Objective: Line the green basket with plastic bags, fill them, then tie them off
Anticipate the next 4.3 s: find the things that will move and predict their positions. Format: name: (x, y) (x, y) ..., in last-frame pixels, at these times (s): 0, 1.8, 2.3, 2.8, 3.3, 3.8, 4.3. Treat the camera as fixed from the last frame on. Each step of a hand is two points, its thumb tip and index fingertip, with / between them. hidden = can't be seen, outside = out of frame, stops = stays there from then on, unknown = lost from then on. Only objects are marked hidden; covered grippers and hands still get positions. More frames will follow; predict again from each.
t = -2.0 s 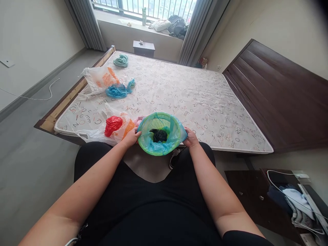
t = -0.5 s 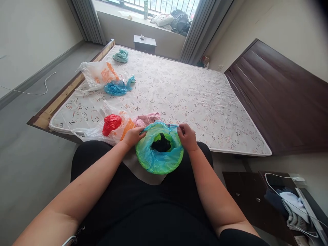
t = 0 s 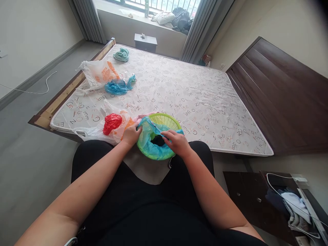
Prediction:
green plastic basket: (160, 136) (165, 138) (179, 132) (164, 119) stops
blue plastic bag with red drawstring: (156, 139) (161, 140) (173, 136) (156, 125) (158, 121) (162, 117) (161, 115)
left hand: (142, 126)/(141, 127) (147, 128)/(144, 126) (155, 127)/(153, 123) (135, 111)/(135, 110) (122, 107)/(123, 107) (116, 99)/(116, 106) (109, 94)/(114, 90)

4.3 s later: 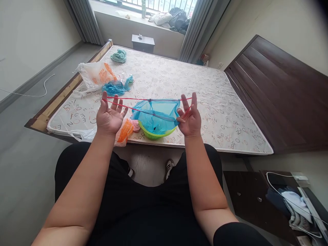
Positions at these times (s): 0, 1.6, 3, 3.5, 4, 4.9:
blue plastic bag with red drawstring: (156, 116) (149, 128) (153, 132) (151, 127) stops
left hand: (103, 96)/(108, 92) (139, 113)/(136, 120) (153, 118)/(151, 123) (164, 130)/(163, 133) (155, 118)/(154, 121) (130, 107)/(139, 115)
right hand: (190, 104)/(191, 92) (153, 129)/(153, 133) (155, 114)/(157, 119) (171, 106)/(168, 113) (154, 120)/(153, 121) (148, 124)/(151, 129)

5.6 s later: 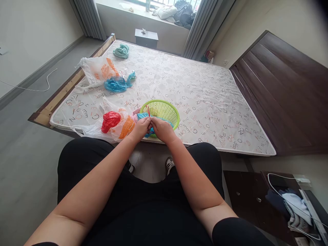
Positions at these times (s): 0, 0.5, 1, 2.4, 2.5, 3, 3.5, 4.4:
blue plastic bag with red drawstring: (149, 126) (152, 128) (154, 128) (152, 125) (152, 125) (154, 127) (155, 127) (156, 119)
left hand: (154, 116)/(149, 125) (156, 118)/(156, 122) (155, 117)/(153, 118) (153, 123)/(157, 122) (152, 122)/(156, 122) (153, 123)/(157, 121) (158, 124)/(161, 124) (130, 112)/(131, 111)
right hand: (151, 122)/(150, 125) (157, 115)/(153, 114) (159, 113)/(162, 111) (158, 121)/(154, 119) (157, 121)/(155, 120) (157, 116)/(156, 123) (164, 110)/(162, 116) (188, 111)/(187, 112)

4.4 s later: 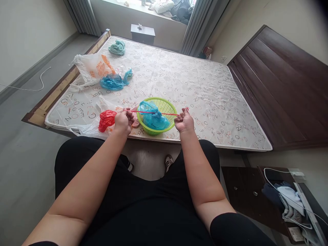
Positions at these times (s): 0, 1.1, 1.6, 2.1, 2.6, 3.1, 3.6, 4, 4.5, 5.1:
left hand: (127, 110)/(128, 109) (125, 110)/(126, 110) (125, 111)/(126, 110) (124, 111)/(126, 110) (124, 111)/(127, 110) (124, 112)/(127, 112) (123, 111)/(129, 111) (136, 113)/(137, 115) (140, 115)/(137, 116) (144, 117)/(143, 117)
right hand: (186, 108)/(184, 110) (182, 109)/(182, 111) (180, 111)/(181, 112) (180, 111)/(180, 112) (179, 111)/(180, 113) (180, 111)/(180, 113) (179, 109)/(180, 110) (164, 114)/(166, 111) (163, 115)/(163, 113) (157, 117)/(156, 118)

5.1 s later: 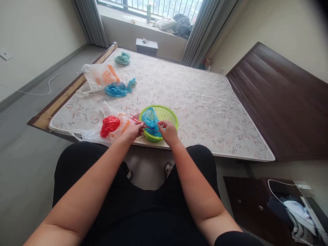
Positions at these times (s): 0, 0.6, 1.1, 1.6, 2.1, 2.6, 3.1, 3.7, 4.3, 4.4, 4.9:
right hand: (158, 124)/(158, 125) (169, 118)/(168, 124) (170, 117)/(168, 124) (168, 117)/(168, 124) (167, 118)/(166, 125) (166, 119)/(165, 126) (164, 120)/(164, 126) (163, 120)/(163, 127) stops

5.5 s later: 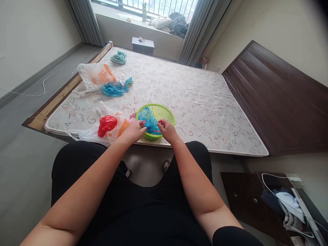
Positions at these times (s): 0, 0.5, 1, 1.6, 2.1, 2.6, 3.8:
left hand: (147, 128)/(143, 125) (144, 131)/(144, 130) (142, 123)/(143, 127) (145, 123)/(146, 124) (147, 124)/(143, 119) (149, 124)/(148, 124) (146, 123)/(142, 131)
right hand: (158, 124)/(158, 127) (158, 130)/(158, 128) (152, 131)/(151, 127) (151, 129)/(149, 126) (152, 125)/(152, 125) (152, 128)/(149, 126) (147, 132)/(147, 131)

